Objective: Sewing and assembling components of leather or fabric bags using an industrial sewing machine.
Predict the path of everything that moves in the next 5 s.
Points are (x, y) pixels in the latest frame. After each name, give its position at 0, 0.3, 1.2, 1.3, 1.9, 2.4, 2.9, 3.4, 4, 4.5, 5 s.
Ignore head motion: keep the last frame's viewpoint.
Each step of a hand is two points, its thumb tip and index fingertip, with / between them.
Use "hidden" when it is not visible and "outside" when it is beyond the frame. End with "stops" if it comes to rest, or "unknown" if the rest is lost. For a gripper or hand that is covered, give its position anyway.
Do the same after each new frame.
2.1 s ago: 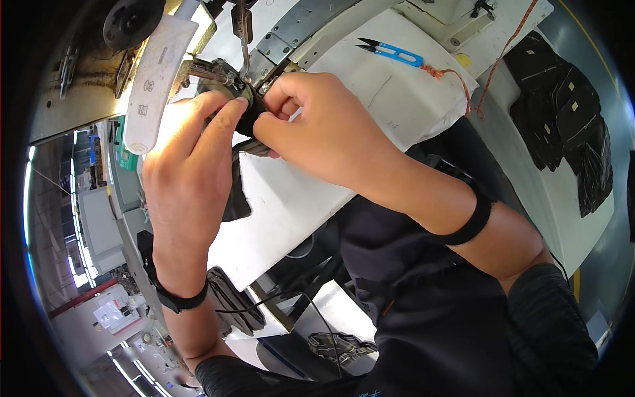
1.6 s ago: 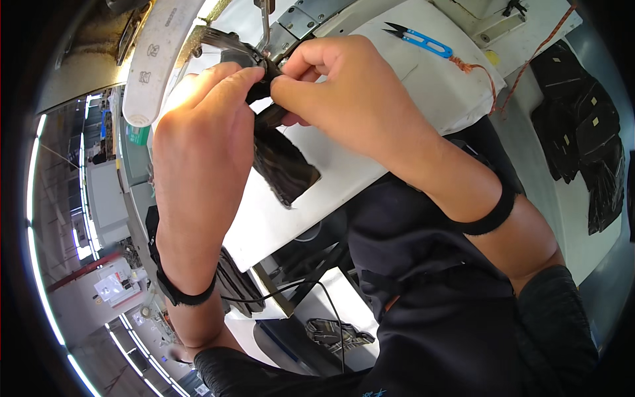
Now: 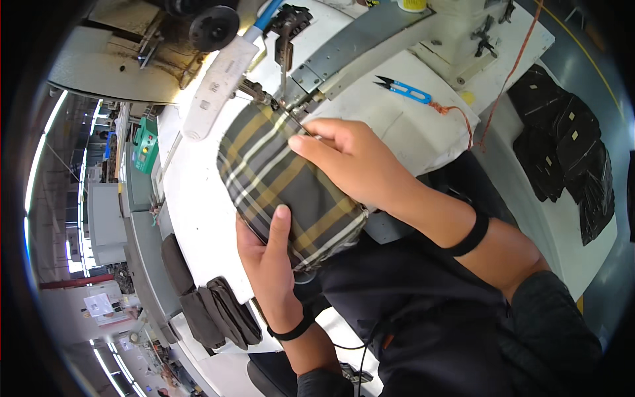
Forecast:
plaid zippered bag body with black lining: (290, 187) (306, 188) (292, 174) (292, 171) (279, 151) (283, 138) (276, 159) (272, 191) (294, 209) (303, 208) (311, 209)
blue thread snips with orange cord: (406, 90) (406, 90) (406, 90) (406, 90) (406, 90) (398, 88) (361, 119) (291, 168) (384, 99) (375, 117) (375, 117)
left hand: (275, 206)/(260, 186) (286, 215)/(280, 191) (271, 222)/(250, 202) (269, 220)/(250, 200) (241, 180)/(238, 163) (253, 171)/(251, 150) (260, 199)/(246, 179) (261, 232)/(244, 216) (305, 265)/(269, 230) (300, 263)/(284, 256) (277, 236)/(248, 195)
right hand: (298, 141)/(316, 163) (302, 144)/(316, 167) (333, 174)/(344, 194) (331, 170)/(343, 191) (301, 131)/(309, 158) (409, 95)/(397, 79) (361, 123)/(360, 115) (292, 171)/(300, 172) (386, 108)/(379, 89) (363, 200)/(349, 193) (378, 203)/(370, 197)

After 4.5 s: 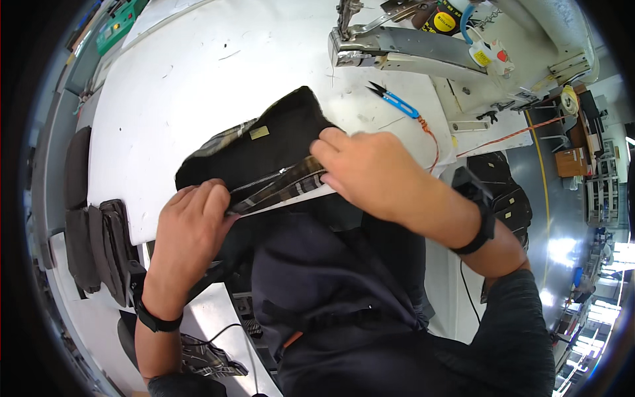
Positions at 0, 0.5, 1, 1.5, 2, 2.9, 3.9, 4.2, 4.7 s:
plaid zippered bag body with black lining: (263, 157) (276, 160) (273, 159) (273, 159) (273, 159) (273, 159) (282, 121) stops
plaid bag panel with white brand label: hidden hidden hidden hidden (105, 245) (318, 313) (283, 185) stops
left hand: (228, 218)/(221, 201) (220, 174)/(219, 108) (157, 174)/(159, 127) (115, 287)/(105, 270) (107, 260)/(99, 242) (298, 299)/(291, 283) (234, 150)/(236, 144) (237, 141)/(235, 135) (251, 141)/(241, 141)
right hand: (336, 175)/(325, 162) (353, 184)/(348, 175) (347, 231)/(320, 210) (299, 379)/(274, 396) (320, 335)/(306, 361) (336, 299)/(347, 282) (298, 136)/(303, 133) (299, 136)/(299, 137) (301, 137)/(312, 133)

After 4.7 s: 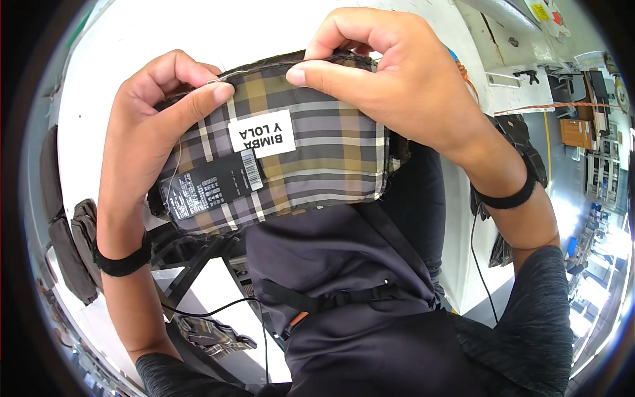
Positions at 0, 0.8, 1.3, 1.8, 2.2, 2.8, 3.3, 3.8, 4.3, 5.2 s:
plaid zippered bag body with black lining: (278, 60) (397, 169) (374, 142) (331, 99) (293, 71) (341, 49) (286, 49) (349, 74) (338, 23) (345, 2)
plaid bag panel with white brand label: (276, 147) (281, 149) (279, 73) outside outside outside outside outside outside outside
left hand: (227, 90)/(213, 92) (227, 96)/(229, 90) outside outside outside outside outside (325, 26)/outside outside outside
right hand: (306, 77)/(322, 71) (307, 77)/(319, 72) (356, 37)/(340, 53) outside outside outside outside (380, 71)/(342, 22) (366, 33)/outside (369, 42)/outside

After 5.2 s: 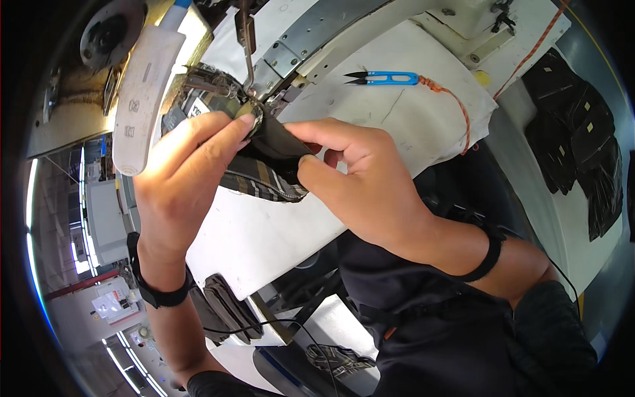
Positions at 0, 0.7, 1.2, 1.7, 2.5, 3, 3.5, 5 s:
plaid zippered bag body with black lining: (270, 164) (274, 157) (279, 124) (272, 174) (275, 216) (286, 211) (283, 210) (271, 153)
plaid bag panel with white brand label: (206, 107) (175, 136) (182, 195) (218, 136) (243, 130) (227, 138) (224, 134) (174, 169)
left hand: (234, 142)/(243, 117) (254, 123)/(248, 110) (265, 126)/(258, 114) (248, 166)/(254, 135) (246, 139)/(246, 125) (257, 143)/(248, 130) (256, 144)/(250, 130) (245, 135)/(249, 115)
right hand: (303, 166)/(279, 137) (289, 140)/(267, 116) (280, 133)/(265, 125) (282, 134)/(275, 111) (302, 165)/(290, 146) (307, 167)/(297, 145) (304, 169)/(293, 141) (272, 124)/(270, 118)

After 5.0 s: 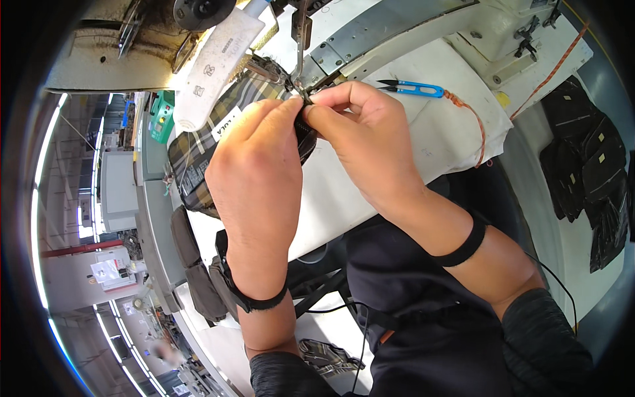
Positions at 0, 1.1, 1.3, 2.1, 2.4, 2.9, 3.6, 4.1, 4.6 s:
plaid zippered bag body with black lining: (307, 139) (282, 176) (280, 178) (304, 177) (331, 178) (362, 182) (355, 185) (335, 150) (266, 163)
plaid bag panel with white brand label: (213, 139) (267, 94) (264, 87) (242, 89) (242, 113) (255, 138) (270, 142) (252, 121) (250, 103)
left hand: (285, 119)/(291, 103) (266, 122)/(286, 100) (265, 121)/(287, 101) (282, 113)/(289, 96) (294, 115)/(290, 98) (317, 130)/(304, 103) (335, 175)/(336, 147) (310, 133)/(313, 112) (322, 120)/(316, 101)
right hand: (310, 114)/(309, 108) (326, 135)/(313, 121) (322, 135)/(313, 109) (325, 122)/(315, 116) (321, 121)/(309, 118) (330, 123)/(309, 113) (361, 169)/(347, 162) (335, 132)/(321, 132) (334, 101)/(329, 106)

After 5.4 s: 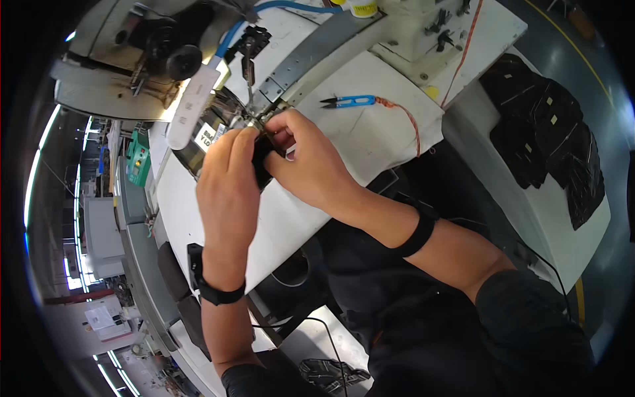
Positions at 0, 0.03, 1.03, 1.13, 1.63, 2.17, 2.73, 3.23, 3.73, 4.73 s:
plaid bag panel with white brand label: (206, 137) (207, 135) (220, 114) (222, 106) (223, 112) (229, 106) (223, 111) (241, 127) (238, 142) (232, 145)
left hand: (250, 154)/(252, 130) (249, 153)/(254, 130) (250, 139)/(251, 123) (238, 142)/(243, 120) (241, 153)/(234, 135) (225, 150)/(246, 122) (226, 143)/(253, 124) (246, 142)/(253, 125) (223, 161)/(228, 140) (248, 137)/(245, 124)
right hand: (271, 153)/(272, 131) (275, 152)/(275, 132) (265, 133)/(267, 133) (263, 133)/(266, 133) (264, 152)/(271, 134) (274, 145)/(272, 128) (275, 147)/(270, 130) (274, 144)/(269, 133) (275, 150)/(273, 133) (280, 165)/(283, 161)

